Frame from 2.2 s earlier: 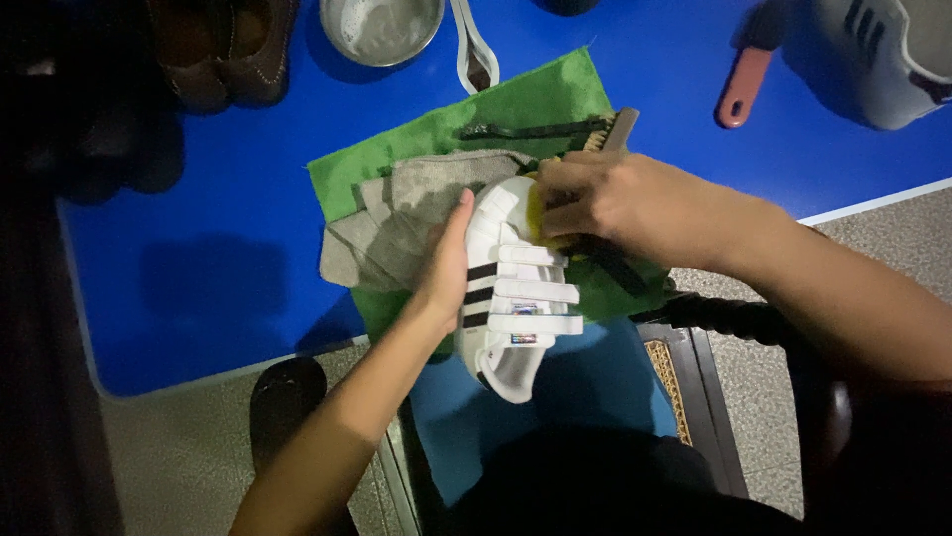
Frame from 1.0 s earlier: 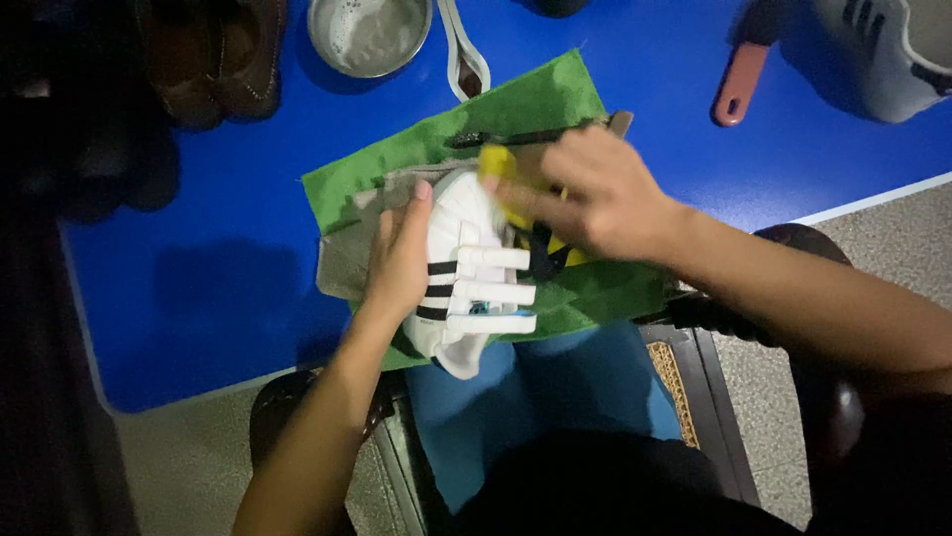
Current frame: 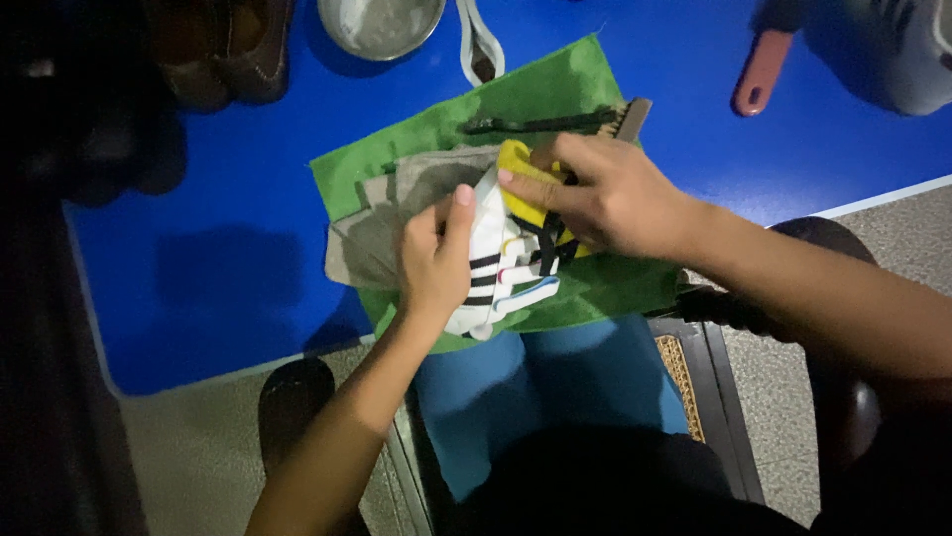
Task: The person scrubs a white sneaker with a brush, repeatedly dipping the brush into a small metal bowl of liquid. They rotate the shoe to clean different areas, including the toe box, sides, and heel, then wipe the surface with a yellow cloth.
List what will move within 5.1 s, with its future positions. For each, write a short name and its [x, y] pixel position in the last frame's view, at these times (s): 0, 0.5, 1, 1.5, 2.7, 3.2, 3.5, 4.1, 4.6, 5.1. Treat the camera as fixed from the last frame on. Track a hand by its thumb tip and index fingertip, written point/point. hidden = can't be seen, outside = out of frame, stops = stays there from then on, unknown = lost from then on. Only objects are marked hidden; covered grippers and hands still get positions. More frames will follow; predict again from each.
white sneaker with black stripes and straps: [489, 256] [478, 255] [469, 245] [472, 239] [492, 261] [468, 250] [472, 239] [488, 235] [519, 166] [515, 164]
yellow cloth with black trim: [533, 194] [533, 193] [537, 189] [539, 186] [641, 148] [656, 141] [668, 121] stops
left hand: [464, 187]/[468, 244] [458, 179]/[460, 237] [419, 155]/[414, 191] [416, 159]/[419, 185] [439, 174]/[484, 173] [406, 163]/[490, 166] [401, 162]/[490, 167] [405, 170]/[458, 152] [521, 231]/[450, 172] [467, 172]/[461, 142]
right hand: [553, 185]/[505, 182] [560, 188]/[511, 183] [555, 194]/[510, 188] [534, 234]/[518, 230] [755, 19]/[767, 15] [735, 34]/outside [558, 200]/[555, 128] [513, 286]/[526, 143] [518, 240]/[584, 94] [529, 227]/[586, 88]

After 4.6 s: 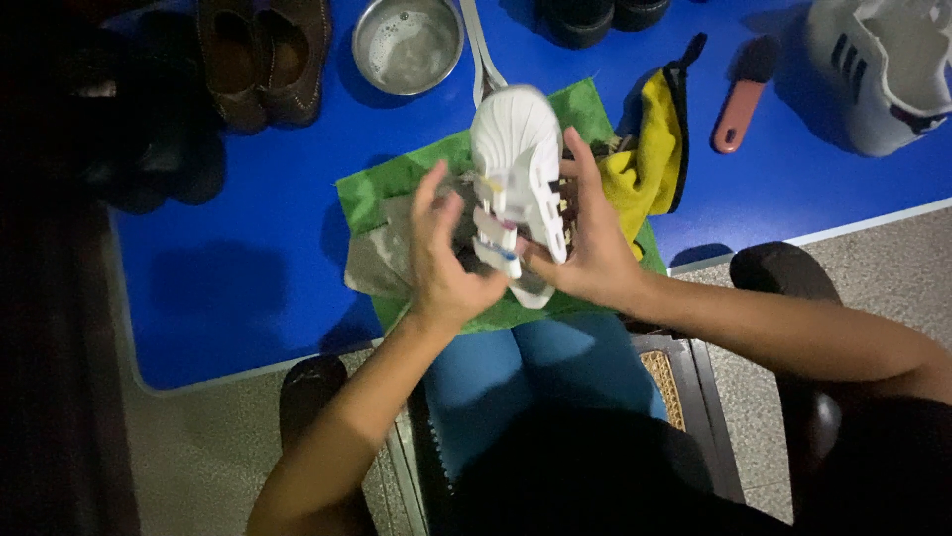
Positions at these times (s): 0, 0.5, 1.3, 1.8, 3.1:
white sneaker with black stripes and straps: [519, 191] [516, 189] [524, 187] [508, 190] [516, 233]
left hand: [520, 246]/[462, 194] [475, 195]/[471, 169] [502, 240]/[467, 212] [496, 218]/[497, 202] [480, 232]/[471, 240]
right hand: [517, 253]/[574, 134] [527, 243]/[576, 128] [522, 237]/[587, 122] [512, 268]/[563, 134] [522, 226]/[542, 160]

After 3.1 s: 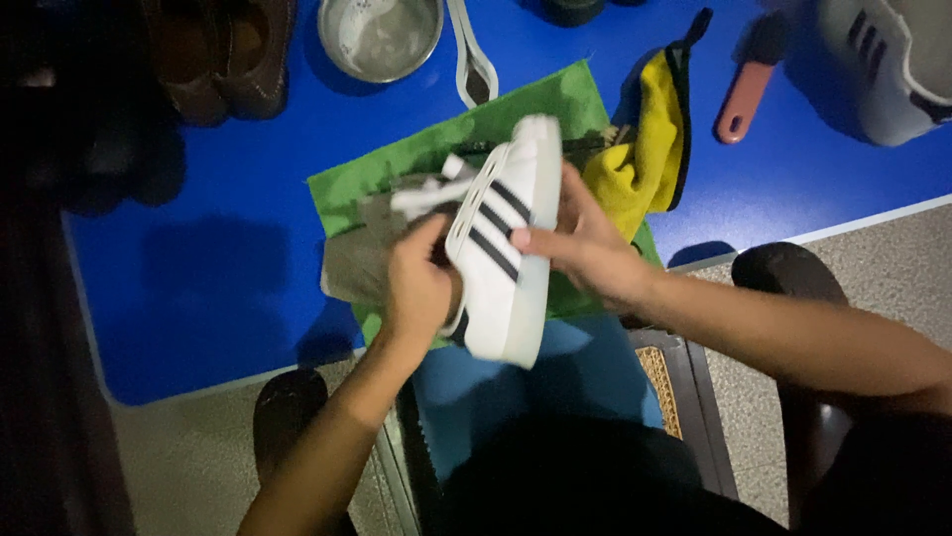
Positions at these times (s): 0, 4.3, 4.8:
white sneaker with black stripes and straps: [503, 241] [455, 213] [457, 210]
long wooden scrub brush: [614, 137] hidden [376, 21]
left hand: [464, 239]/[455, 249] [481, 238]/[422, 149] [474, 250]/[427, 154]

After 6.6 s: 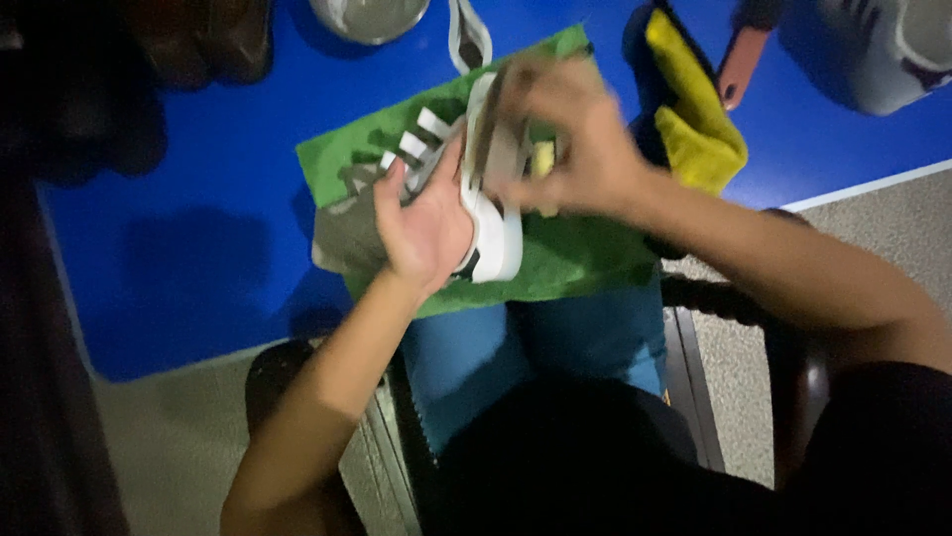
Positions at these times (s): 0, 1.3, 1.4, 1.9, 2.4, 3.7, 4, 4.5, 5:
white sneaker with black stripes and straps: [488, 186] [490, 179] [491, 182] [492, 180] [488, 179] [488, 183] [480, 174] [468, 182] [478, 187]
long wooden scrub brush: [495, 137] [504, 131] [504, 123] [509, 104] [503, 102] [496, 170] [496, 177] [488, 174] [502, 134]
left hand: [397, 164]/[479, 118] [374, 151]/[486, 112] [373, 148]/[486, 108] [384, 155]/[490, 112] [383, 156]/[488, 114] [376, 159]/[484, 117] [353, 153]/[476, 113] [333, 157]/[465, 114] [330, 166]/[468, 119]
right hand: [491, 196]/[497, 118] [496, 199]/[497, 127] [499, 194]/[497, 112] [497, 182]/[504, 107] [495, 185]/[500, 107] [490, 208]/[492, 134] [487, 230]/[479, 153] [480, 227]/[486, 161] [491, 218]/[492, 140]

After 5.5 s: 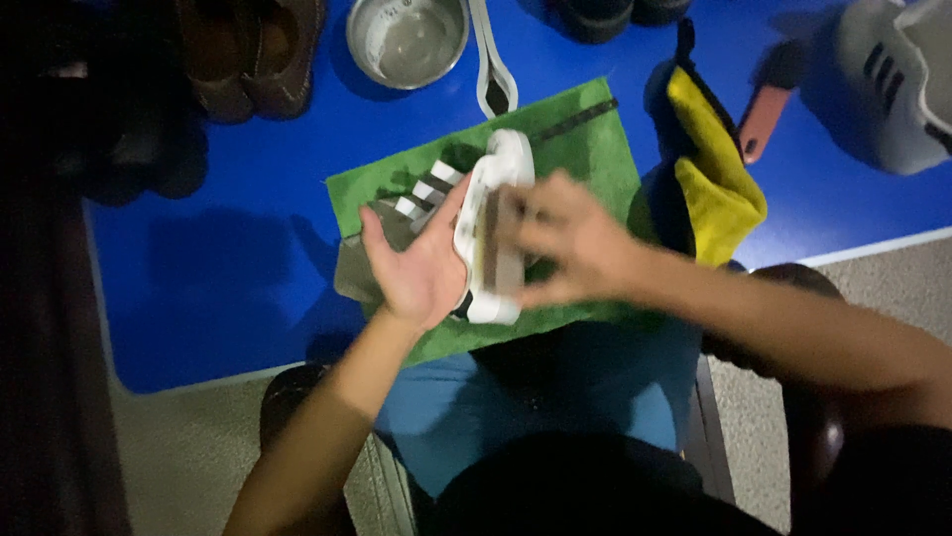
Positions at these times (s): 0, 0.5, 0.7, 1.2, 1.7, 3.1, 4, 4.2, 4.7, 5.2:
white sneaker with black stripes and straps: [485, 226] [482, 224] [484, 229] [486, 218] [486, 229] [487, 223] [496, 227] stops
long wooden scrub brush: [501, 241] [503, 239] [520, 185] [497, 265] [521, 189] [499, 244] [492, 236] [514, 182] [513, 192] [514, 199]
left hand: [356, 214]/[481, 173] [354, 210]/[479, 168] [356, 209]/[480, 169] [371, 214]/[476, 172] [378, 215]/[482, 173] [379, 216]/[478, 173] [400, 226]/[481, 189] stops
right hand: [497, 299]/[498, 241] [504, 291]/[516, 238] [509, 264]/[526, 208] [504, 305]/[515, 251] [514, 257]/[531, 203] [495, 291]/[506, 230] [492, 285]/[512, 224] [492, 249]/[513, 191] [497, 262]/[511, 203] [494, 255]/[507, 189]

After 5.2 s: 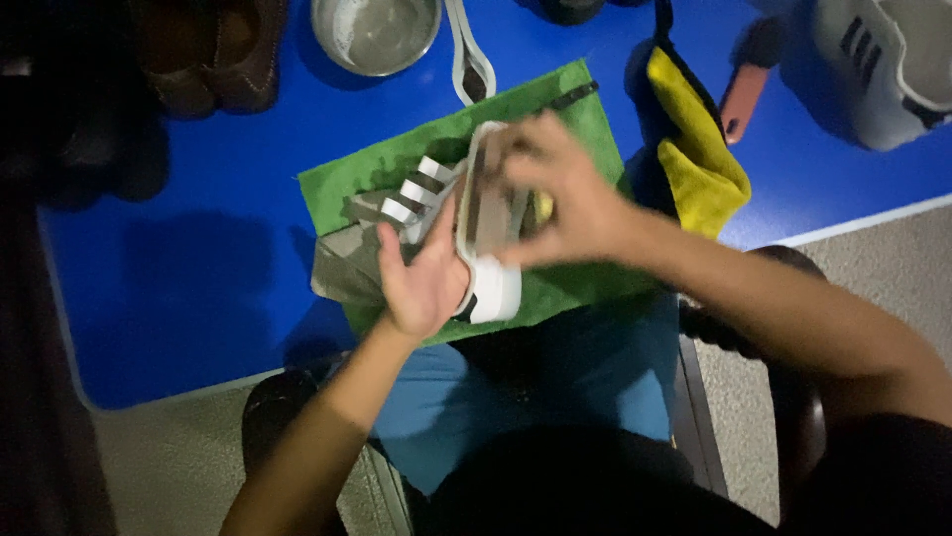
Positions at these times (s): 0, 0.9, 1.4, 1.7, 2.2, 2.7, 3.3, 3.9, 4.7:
white sneaker with black stripes and straps: [483, 229] [469, 211] [474, 226] [476, 223] [486, 222] [493, 223] [490, 226] [485, 216] [473, 203]
long wooden scrub brush: [495, 195] [483, 265] [505, 170] [504, 146] [518, 132] [535, 105] [517, 180] [507, 157] [495, 213]
left hand: [380, 226]/[471, 185] [340, 217]/[456, 163] [368, 219]/[463, 169] [379, 226]/[466, 176] [394, 226]/[477, 177] [405, 230]/[485, 178] [387, 246]/[490, 191] [367, 233]/[475, 172] [348, 244]/[456, 161]
right hand: [477, 254]/[489, 185] [484, 311]/[491, 255] [500, 233]/[507, 167] [499, 216]/[515, 148] [513, 206]/[524, 146] [530, 179]/[546, 100] [509, 243]/[543, 175] [500, 228]/[532, 176] [487, 282]/[518, 233]

